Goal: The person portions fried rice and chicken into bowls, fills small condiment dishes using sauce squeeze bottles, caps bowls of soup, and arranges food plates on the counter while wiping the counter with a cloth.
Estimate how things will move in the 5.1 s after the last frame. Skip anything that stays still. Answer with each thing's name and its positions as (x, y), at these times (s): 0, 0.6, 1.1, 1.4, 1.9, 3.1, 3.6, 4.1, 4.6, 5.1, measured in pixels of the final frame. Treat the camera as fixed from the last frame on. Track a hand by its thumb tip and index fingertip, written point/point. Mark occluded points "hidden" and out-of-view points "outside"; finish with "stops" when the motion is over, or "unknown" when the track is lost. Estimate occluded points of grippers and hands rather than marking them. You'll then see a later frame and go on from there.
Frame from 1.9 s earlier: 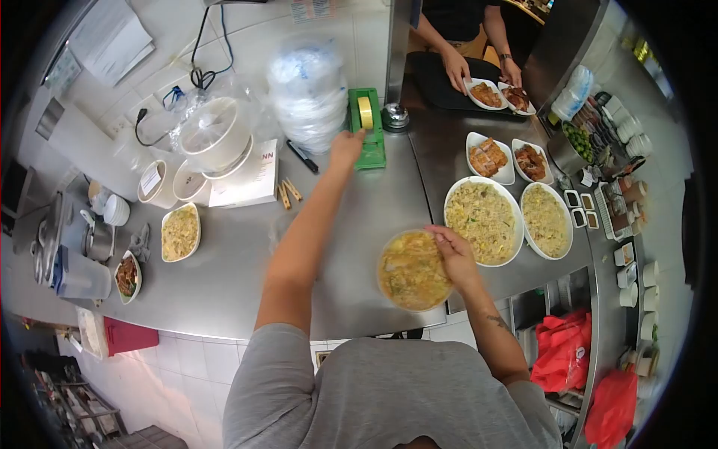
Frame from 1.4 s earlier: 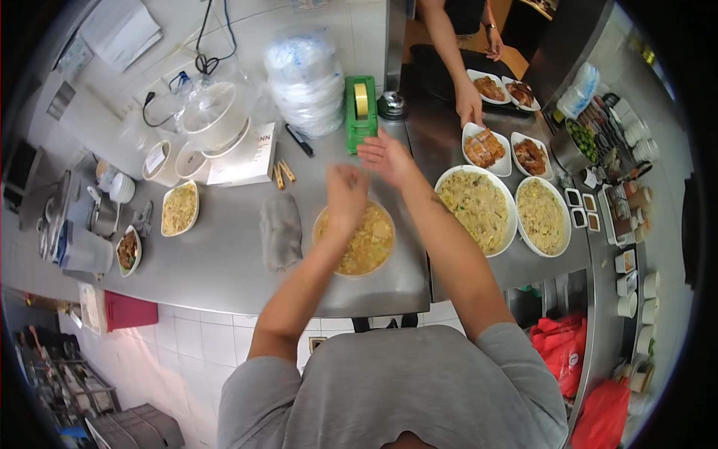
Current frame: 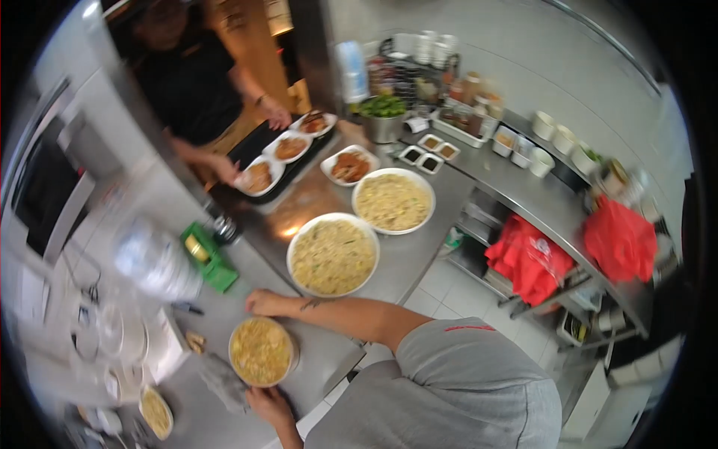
square white dish of fried rice: (156, 412) (156, 412) (156, 412) (156, 412) (156, 412) (217, 386) (345, 350) (323, 340) (316, 330) (308, 314)
white dish of stir-fried meat and greens: outside outside outside outside outside (172, 441) (204, 312) (254, 279) (259, 274) (259, 274)
left hand: (272, 382)/(262, 380) (234, 371)/(238, 360) (222, 357)/(211, 343) (213, 331)/(211, 328) outside/(191, 444) (170, 429)/(174, 426) (185, 334)/(183, 335) (229, 286)/(232, 287) (214, 375)/(221, 366) outside/(260, 447)
right hand: (247, 316)/(245, 315) (257, 348)/(255, 327) (253, 308)/(258, 295) (240, 294)/(240, 292) (187, 380)/(190, 380) (245, 386)/(235, 377) (376, 346)/(366, 337) (355, 335)/(341, 328) (342, 319)/(331, 310) (335, 305)/(321, 298)

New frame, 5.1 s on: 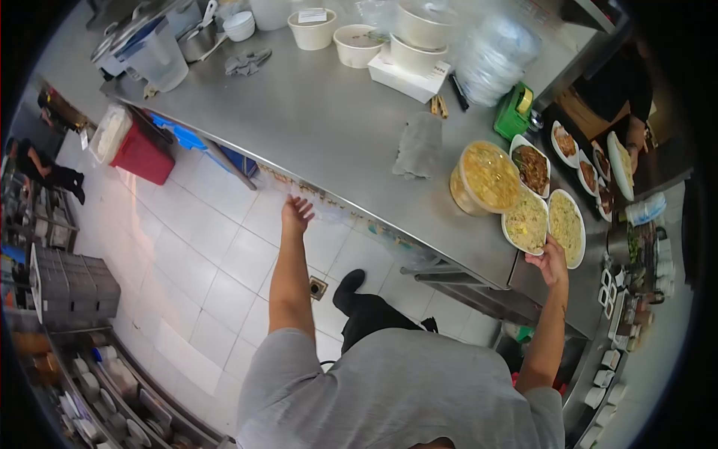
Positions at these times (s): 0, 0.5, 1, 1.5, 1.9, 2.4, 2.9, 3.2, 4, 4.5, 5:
white dish of stir-fried meat and greens: (531, 167) (531, 167) (531, 167) (531, 167) (534, 167) (534, 175) (547, 171) stops
large round white plate of fried rice: (565, 228) (565, 228) (569, 224) (580, 222) stops
wooden clothespin: hidden (279, 183) (246, 185) (536, 157) (527, 170) (521, 178) (546, 185) (546, 185) hidden hidden hidden
left hand: (290, 194)/(302, 196) (269, 181)/(276, 178) (245, 191)/(232, 187) (533, 154)/(557, 139) (523, 140)/(545, 149) (530, 142)/(540, 140) (524, 174)/(518, 184) (530, 136)/(523, 137) (510, 202)/(510, 200) (504, 207)/(495, 209) (460, 197)/(454, 190)
right hand: (544, 246)/(539, 230) (556, 249)/(547, 243) (571, 253)/(563, 249) (570, 252)/(565, 248) (548, 196)/(545, 193) (561, 181)/(557, 174) (566, 235)/(549, 234) (574, 243)/(564, 242) (520, 119)/(512, 119) (517, 118)/(512, 111) (489, 163)/(482, 152)

